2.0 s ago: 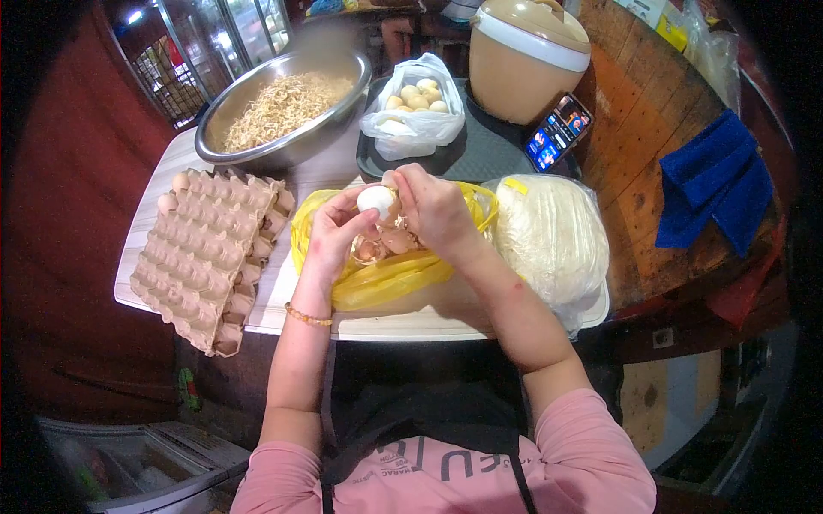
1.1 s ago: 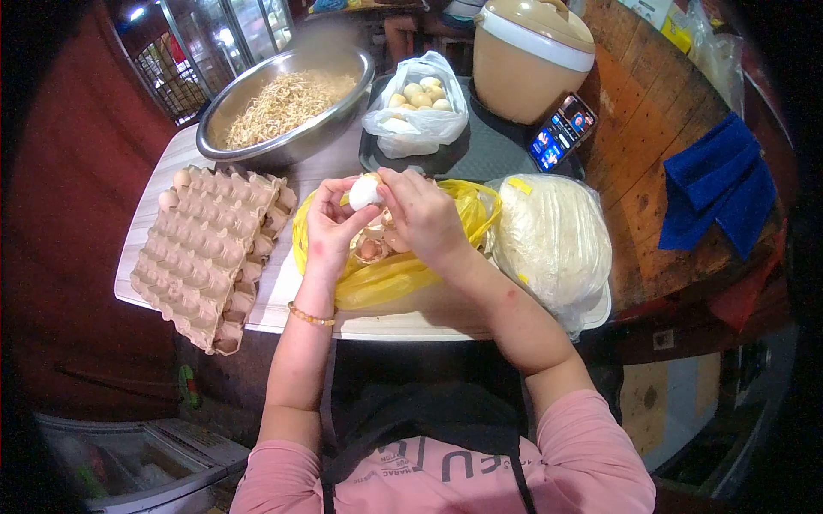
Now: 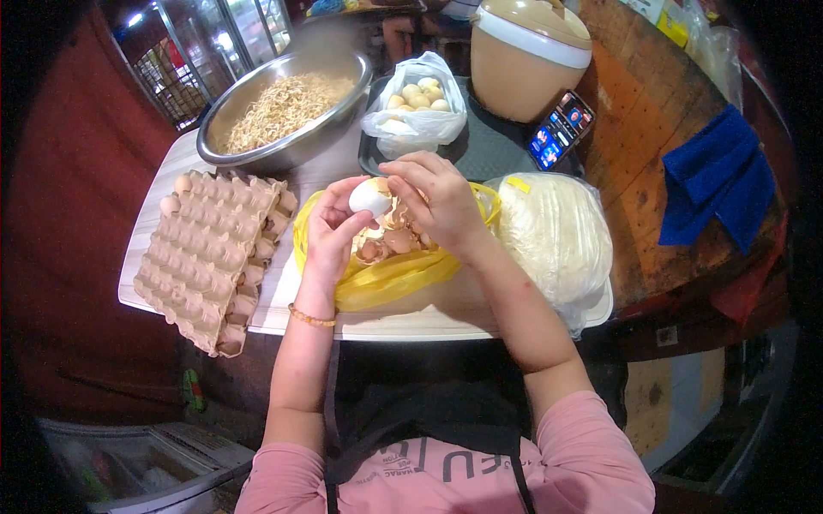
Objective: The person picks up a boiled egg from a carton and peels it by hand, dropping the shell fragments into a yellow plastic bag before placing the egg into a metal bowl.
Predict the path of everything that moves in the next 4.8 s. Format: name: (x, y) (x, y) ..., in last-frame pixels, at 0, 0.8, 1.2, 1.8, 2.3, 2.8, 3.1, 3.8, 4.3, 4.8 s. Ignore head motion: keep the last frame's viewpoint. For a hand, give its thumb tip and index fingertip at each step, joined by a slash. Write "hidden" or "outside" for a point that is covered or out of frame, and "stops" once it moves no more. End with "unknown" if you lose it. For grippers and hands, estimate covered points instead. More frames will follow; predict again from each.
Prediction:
white boiled egg with yellow patch: (372, 197) (376, 200) (369, 195) (341, 160) (413, 90) hidden hidden hidden hidden hidden
brown-shelled boiled egg: (170, 204) (170, 204) (170, 204) (170, 204) (170, 204) (170, 204) (170, 204) (162, 199) (157, 195) (290, 305)
left hand: (366, 209)/(364, 176) (370, 212)/(369, 178) (364, 212)/(362, 171) (318, 162)/(336, 151) (421, 88)/(410, 80) (409, 147)/(408, 119) (411, 89)/(415, 66) (173, 155)/(160, 150) (165, 193)/(154, 182) (291, 312)/(272, 282)
right hand: (397, 178)/(392, 163) (397, 185)/(399, 179) (415, 163)/(415, 162) (382, 211)/(372, 182) (373, 218)/(378, 208) (371, 220)/(377, 212) (373, 221)/(378, 215) (382, 210)/(383, 193) (386, 212)/(393, 204) (368, 231)/(373, 222)

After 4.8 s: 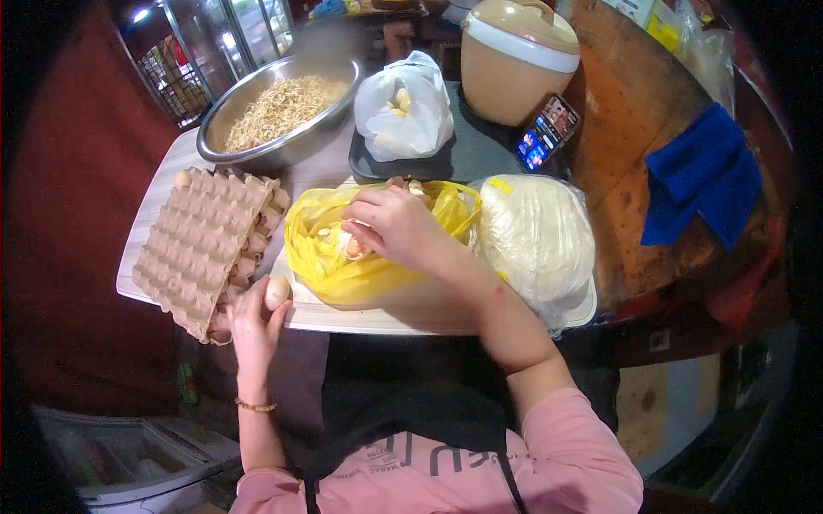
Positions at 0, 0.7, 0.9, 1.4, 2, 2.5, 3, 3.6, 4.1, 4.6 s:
brown-shelled boiled egg: (276, 293) (311, 246) (347, 196) (356, 189) (347, 191) (343, 189) (344, 178) (344, 183) (353, 189) (346, 184)
left hand: (279, 302)/(262, 273) (311, 250)/(313, 223) (341, 186)/(358, 184) (357, 175)/(374, 176) (354, 180)/(369, 178) (354, 177)/(367, 181) (336, 170)/(363, 163) (344, 173)/(364, 181) (349, 174)/(368, 181) (343, 171)/(362, 176)
right hand: (350, 225)/(354, 217) (330, 263)/(314, 192) (351, 225)/(346, 167) (349, 210)/(363, 152) (348, 208)/(357, 152) (351, 201)/(355, 152) (359, 194)/(362, 150) (364, 187)/(356, 159) (374, 193)/(367, 169) (370, 187)/(366, 171)

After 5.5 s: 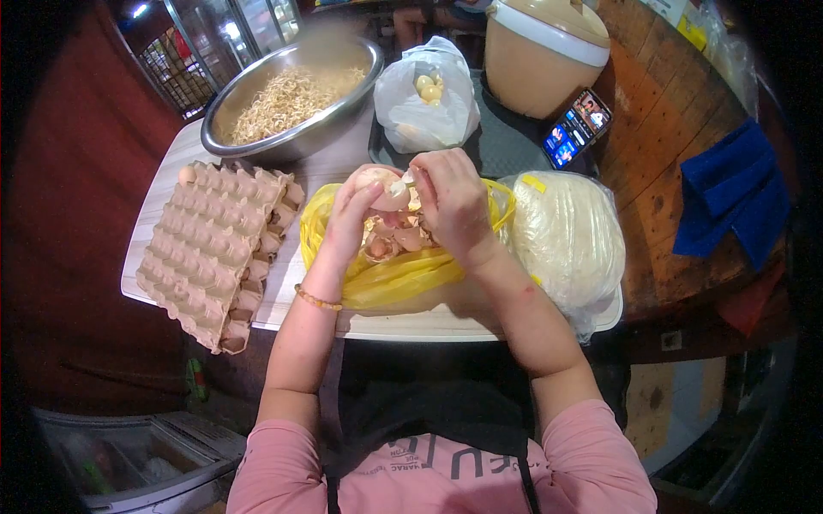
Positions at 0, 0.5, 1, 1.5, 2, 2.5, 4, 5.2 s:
brown-shelled boiled egg: (383, 188) (380, 181) (388, 186) (386, 180) (404, 186) (404, 186) (400, 190) (392, 181)
left hand: (379, 177)/(394, 172) (371, 179)/(380, 160) (384, 185)/(390, 165) (389, 187)/(387, 157) (413, 205)/(401, 160) (416, 206)/(398, 159) (410, 210)/(396, 167) (401, 203)/(387, 156)
right hand: (419, 171)/(421, 164) (401, 177)/(397, 159) (416, 168)/(413, 166) (411, 167)/(405, 159) (432, 159)/(425, 161) (425, 159)/(418, 161) (428, 160)/(432, 158) (438, 154)/(438, 152)

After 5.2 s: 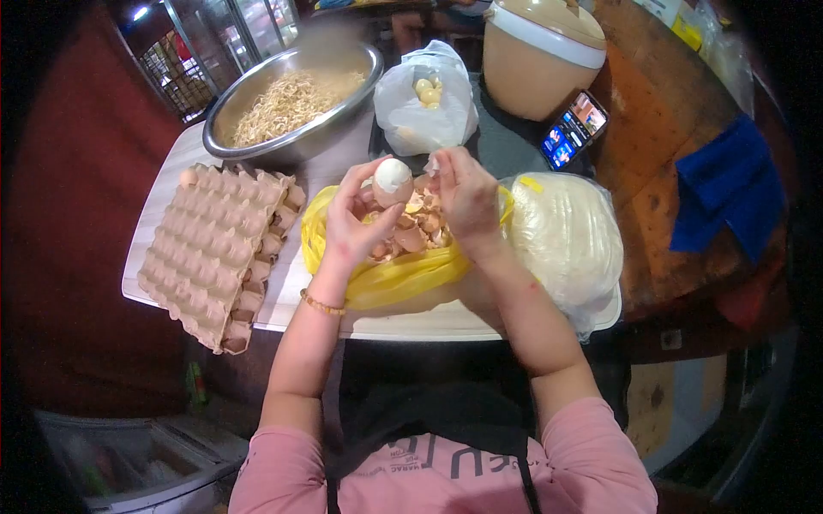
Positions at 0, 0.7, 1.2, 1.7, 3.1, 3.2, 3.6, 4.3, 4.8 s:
right hand: (438, 156)/(437, 154) (412, 171)/(406, 153) (425, 167)/(426, 163) (415, 171)/(412, 161) (431, 160)/(430, 159) (422, 167)/(420, 163) (417, 170)/(416, 165) (410, 174)/(408, 164) (420, 172)/(425, 168)

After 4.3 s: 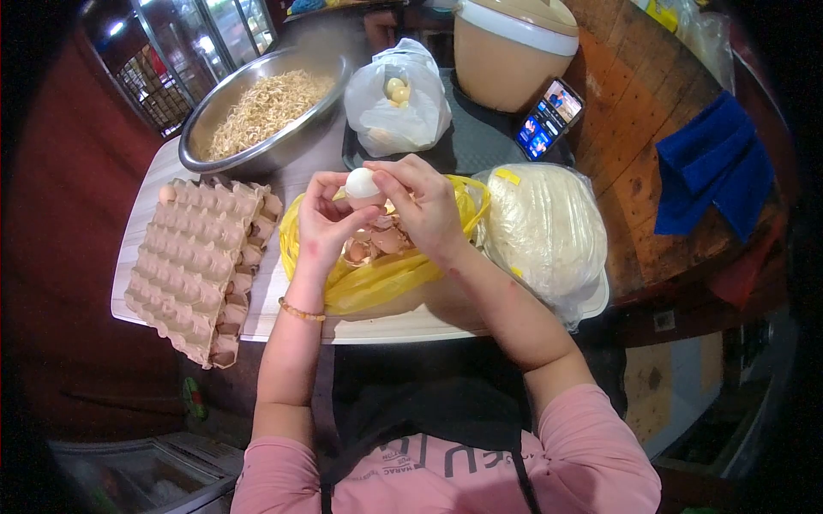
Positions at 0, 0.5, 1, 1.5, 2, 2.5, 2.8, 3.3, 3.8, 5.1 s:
brown-shelled boiled egg: (365, 189) (370, 186) (367, 185) (370, 186) (371, 185) (346, 179) (358, 183) (362, 188) stops
left hand: (374, 207)/(351, 175) (375, 205)/(359, 174) (366, 201)/(358, 169) (369, 201)/(364, 171) (377, 204)/(364, 171) (334, 189)/(343, 161) (354, 198)/(351, 168) (372, 207)/(355, 176) (367, 204)/(356, 176) (348, 195)/(357, 165)
right hand: (379, 176)/(377, 166) (391, 172)/(395, 168) (383, 172)/(377, 163) (391, 170)/(386, 164) (393, 167)/(393, 166) (393, 168)/(396, 162) (374, 181)/(373, 164) (381, 180)/(381, 172) (386, 174)/(380, 171) (394, 168)/(395, 166)

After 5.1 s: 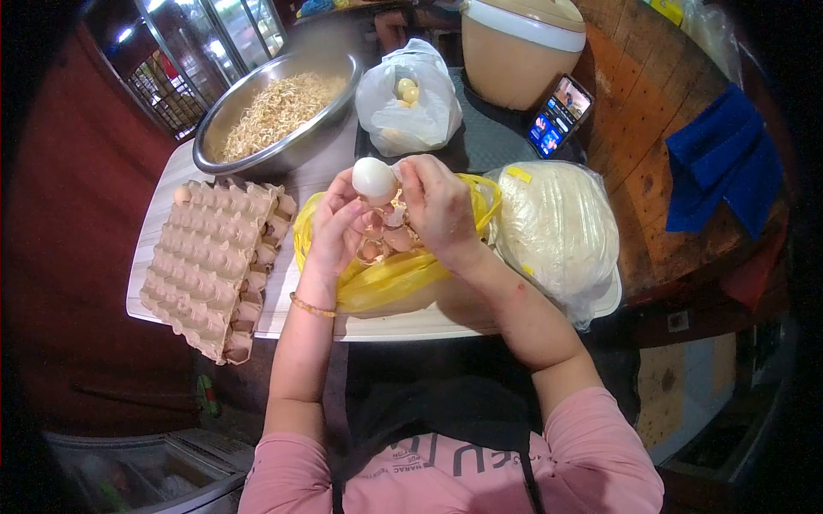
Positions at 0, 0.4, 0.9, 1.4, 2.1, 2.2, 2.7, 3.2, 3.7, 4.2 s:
brown-shelled boiled egg: (375, 181) (359, 183) (369, 187) (377, 189) (371, 192) (370, 191) (365, 194) (371, 200) stops
left hand: (358, 194)/(367, 165) (333, 175)/(360, 160) (347, 183)/(373, 174) (366, 190)/(379, 166) (364, 186)/(371, 169) (363, 185)/(370, 168) (365, 192)/(367, 173) (369, 198)/(372, 183) (368, 195)/(371, 176) (350, 178)/(373, 174)
right hand: (403, 167)/(405, 165) (399, 171)/(401, 168) (382, 181)/(382, 165) (390, 186)/(400, 174) (395, 178)/(397, 174) (397, 173)/(400, 170) (382, 185)/(378, 167) (388, 190)/(389, 181) (385, 183)/(387, 168) (385, 185)/(384, 175)

